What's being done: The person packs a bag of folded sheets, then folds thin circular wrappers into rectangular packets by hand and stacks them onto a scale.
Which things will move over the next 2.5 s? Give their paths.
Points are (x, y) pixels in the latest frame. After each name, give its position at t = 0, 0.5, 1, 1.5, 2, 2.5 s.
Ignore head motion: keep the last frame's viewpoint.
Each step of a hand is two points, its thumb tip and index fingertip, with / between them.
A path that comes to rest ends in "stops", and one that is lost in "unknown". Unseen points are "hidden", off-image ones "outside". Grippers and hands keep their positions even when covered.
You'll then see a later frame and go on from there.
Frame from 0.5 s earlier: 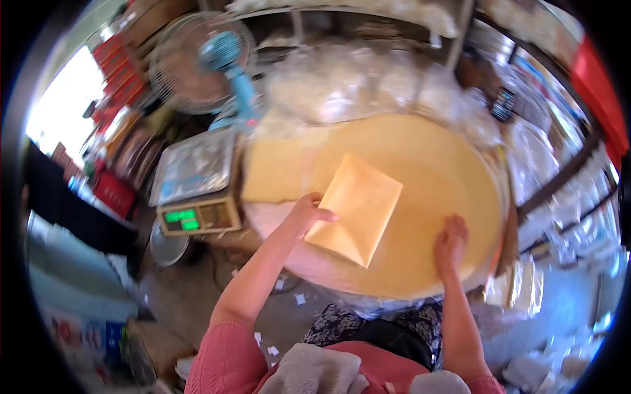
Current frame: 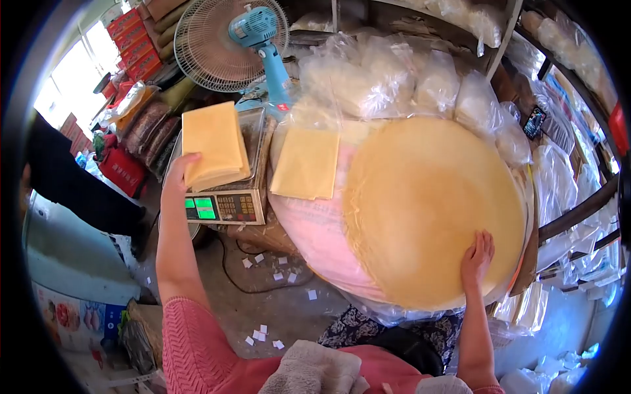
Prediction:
folded yellow rectangular wrapper packet: (214, 145) (217, 151) (224, 155) stops
thin round yellow wrapper sheet: (434, 212) (434, 212) (439, 220) (445, 211) (456, 195) (469, 181)
left hand: (197, 154)/(202, 152) (199, 160)/(190, 153) (363, 265)/(372, 260) (396, 291)/(410, 279) (415, 292)/(428, 278) (458, 306)/(473, 290)
right hand: (476, 247)/(479, 233) (475, 248)/(479, 234) (426, 298)/(431, 289) (438, 280)/(441, 270) (492, 228)/(492, 225) (508, 197)/(508, 201)

